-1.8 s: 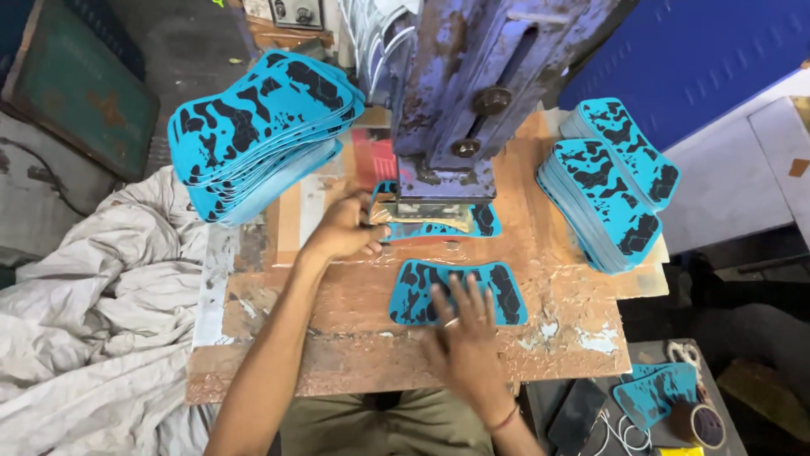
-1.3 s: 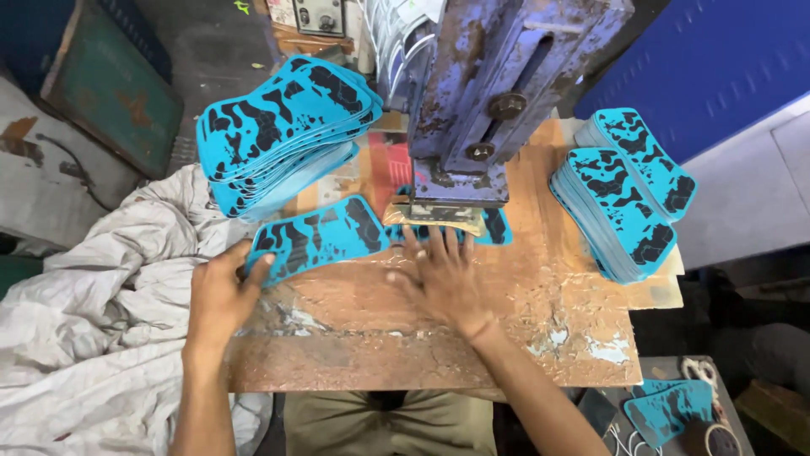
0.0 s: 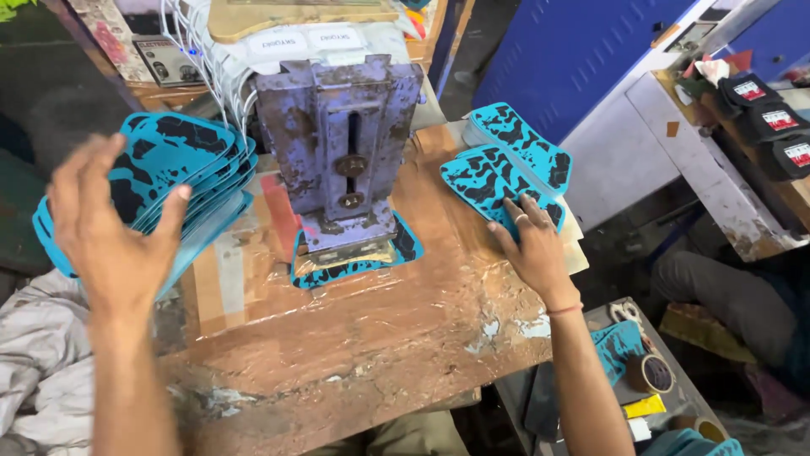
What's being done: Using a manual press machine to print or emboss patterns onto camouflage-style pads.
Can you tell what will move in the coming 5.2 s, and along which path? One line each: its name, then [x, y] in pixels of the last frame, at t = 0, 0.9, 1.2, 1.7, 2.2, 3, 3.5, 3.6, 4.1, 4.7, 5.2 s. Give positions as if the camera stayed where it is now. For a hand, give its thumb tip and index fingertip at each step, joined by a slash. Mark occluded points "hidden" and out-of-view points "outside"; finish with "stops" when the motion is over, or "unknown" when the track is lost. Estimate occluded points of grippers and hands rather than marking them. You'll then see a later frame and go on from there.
blue and black camouflage pad: [357, 257] [357, 257] [350, 249] [364, 257] [355, 270] [87, 149] [136, 164] stops
blue and black camouflage pad: [500, 187] [365, 319] [357, 338] [372, 329] [375, 327] [345, 260] [352, 258] [352, 258] [352, 258] [352, 258] [350, 276]
blue camouflage pad with white back: hidden [423, 259] [423, 259] [423, 259] [423, 259] [423, 259] [445, 250] [450, 246] [371, 318] [375, 327] [370, 339]
left hand: [182, 196]/[122, 152] [299, 279]/[279, 248] [297, 280]/[298, 258] [317, 278]/[295, 261] [306, 280]/[288, 269] [12, 205]/outside [104, 215]/[60, 186] [121, 200]/[83, 181] [212, 222]/[193, 206] [276, 271]/[260, 246] [302, 298]/[299, 276]
right hand: [493, 225]/[512, 196] [369, 359]/[374, 324] [330, 425]/[333, 361] [346, 410]/[343, 352] [346, 411]/[344, 356] [303, 336]/[307, 282] [448, 283]/[485, 247] [450, 285]/[487, 258] [392, 353]/[399, 327] [368, 353]/[381, 342] [336, 425]/[343, 361]

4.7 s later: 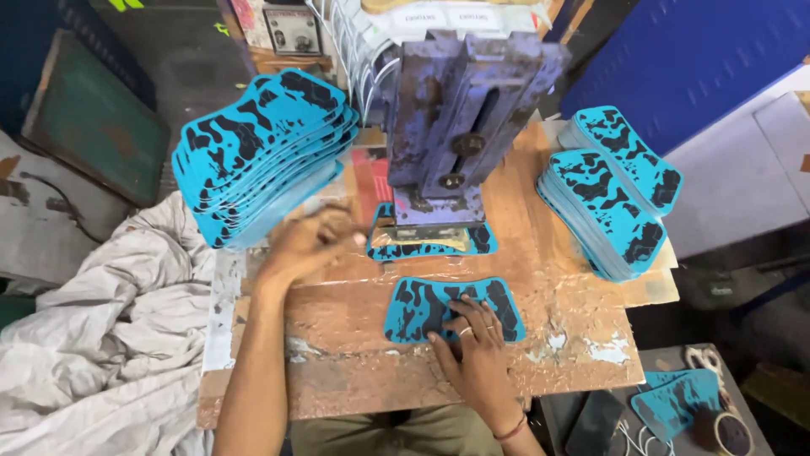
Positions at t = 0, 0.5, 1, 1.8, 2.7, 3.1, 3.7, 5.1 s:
blue and black camouflage pad: [432, 238] [424, 259] [304, 300] [196, 184] [244, 131] stops
blue camouflage pad with white back: [454, 310] [446, 322] [425, 239] [425, 232] [425, 232] [425, 232] [427, 240] [303, 321]
blue and black camouflage pad: [606, 206] [606, 206] [606, 206] [606, 206] [590, 190] [588, 190] [461, 311] [434, 241]
left hand: [358, 241]/[346, 215] [376, 271]/[375, 251] [267, 325]/[267, 322] [173, 227]/[160, 213] [326, 314]/[316, 292] [324, 299]/[307, 272] [385, 255]/[378, 233] [262, 345]/[266, 335]
right hand: [433, 336]/[448, 328] [394, 397]/[410, 338] [367, 300]/[380, 246] [408, 362]/[416, 315] [576, 220]/[604, 191] [591, 221]/[601, 196] [435, 347]/[448, 315] [420, 368]/[422, 324]

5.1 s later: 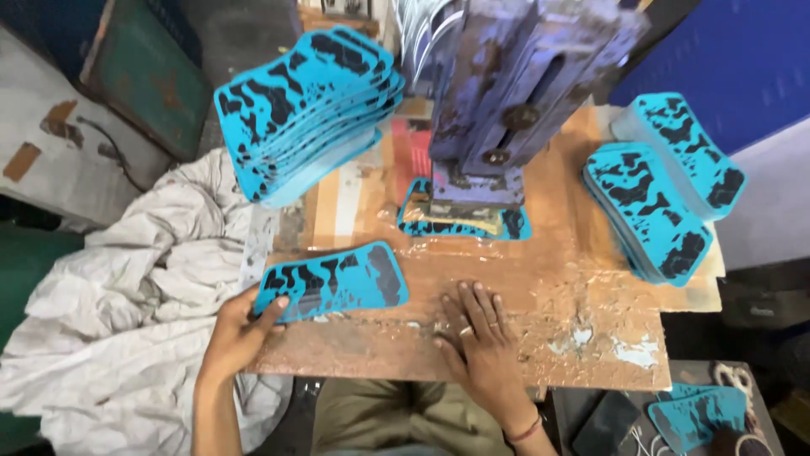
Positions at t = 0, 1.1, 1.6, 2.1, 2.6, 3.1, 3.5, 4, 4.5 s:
blue camouflage pad with white back: [329, 282] [302, 78] [302, 78] [302, 78] [302, 78] [302, 78] hidden hidden hidden
blue and black camouflage pad: [463, 218] [463, 218] [430, 240] [328, 279] [329, 281] [264, 116] [291, 83] stops
blue and black camouflage pad: [647, 209] [494, 290] [477, 296] [462, 212] [461, 214] [461, 214] [461, 214] [461, 214] [370, 258]
blue and black camouflage pad: hidden [649, 206] [649, 206] [649, 206] [649, 206] [647, 201] [622, 231] [485, 288] [485, 296]
left hand: [286, 302]/[290, 292] [402, 237]/[378, 193] [376, 262]/[372, 222] [290, 291]/[294, 295] [289, 297]/[292, 293] [233, 156]/[230, 140] [246, 153]/[195, 115] [402, 227]/[382, 193] [330, 290]/[334, 256]
right hand: [441, 343]/[448, 299] [483, 310]/[497, 299] [420, 369]/[437, 312] [391, 265]/[411, 212] [431, 339]/[440, 292] [588, 246]/[628, 228] [617, 268]/[617, 259] [469, 312]/[484, 297] [417, 370]/[437, 311]

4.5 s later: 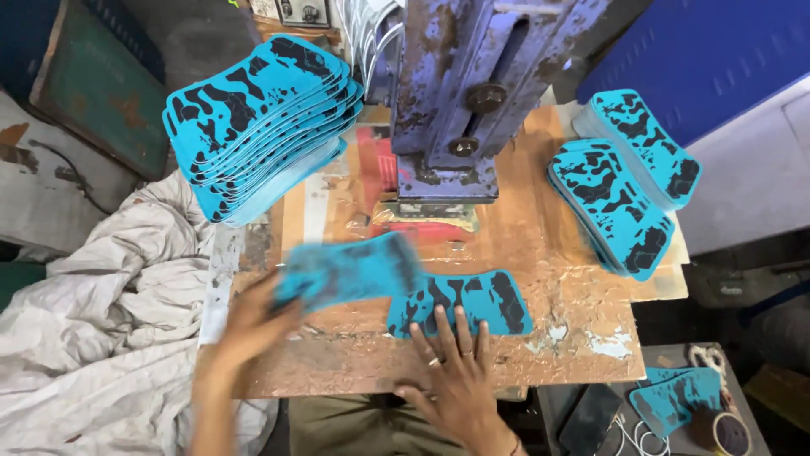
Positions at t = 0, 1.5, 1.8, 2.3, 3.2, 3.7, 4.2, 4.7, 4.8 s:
blue and black camouflage pad: [344, 272] [237, 93] [258, 91] [258, 91] [258, 91] [258, 91] hidden hidden hidden
blue and black camouflage pad: [458, 305] [446, 220] [446, 220] [446, 220] [310, 299] [313, 292] [246, 96] [262, 90] [262, 90]
blue and black camouflage pad: [613, 206] [617, 191] [572, 243] [463, 290] [434, 220] stops
blue and black camouflage pad: hidden hidden [617, 196] [617, 196] [617, 196] [617, 196] [623, 182] [472, 285] [465, 292]
left hand: [306, 306]/[309, 272] [176, 159]/[172, 146] [186, 159]/[147, 134] [390, 236]/[364, 199] [272, 309]/[276, 307] [272, 307]/[275, 303] [185, 153]/[177, 136] [335, 242]/[323, 211] [368, 249]/[348, 209]
right hand: [396, 384]/[414, 323] [588, 229]/[632, 199] [561, 279]/[565, 258] [450, 313]/[462, 290] [371, 279]/[387, 224] [419, 336]/[424, 289] [590, 227]/[642, 194] [459, 316]/[478, 283] [452, 311]/[469, 285]

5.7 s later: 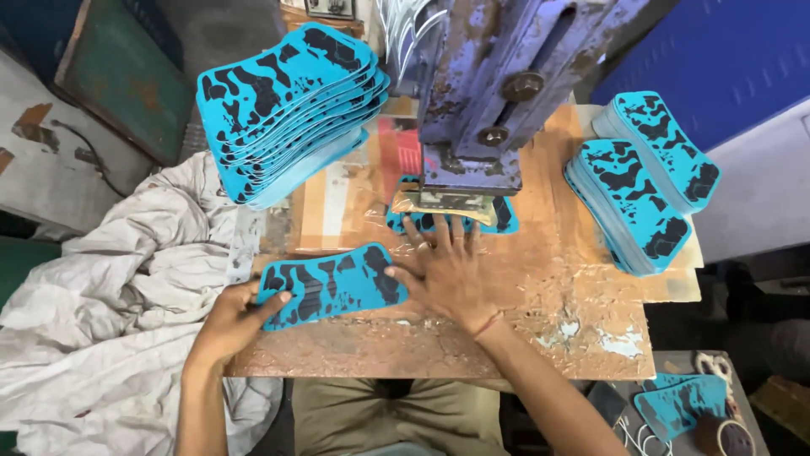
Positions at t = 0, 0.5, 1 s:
blue and black camouflage pad: [332, 286] [326, 284] [244, 181]
left hand: [286, 299]/[290, 296] [282, 299]/[286, 298] [189, 217]/[173, 218]
right hand: [390, 272]/[408, 218] [425, 329]/[433, 282] [576, 243]/[626, 212]

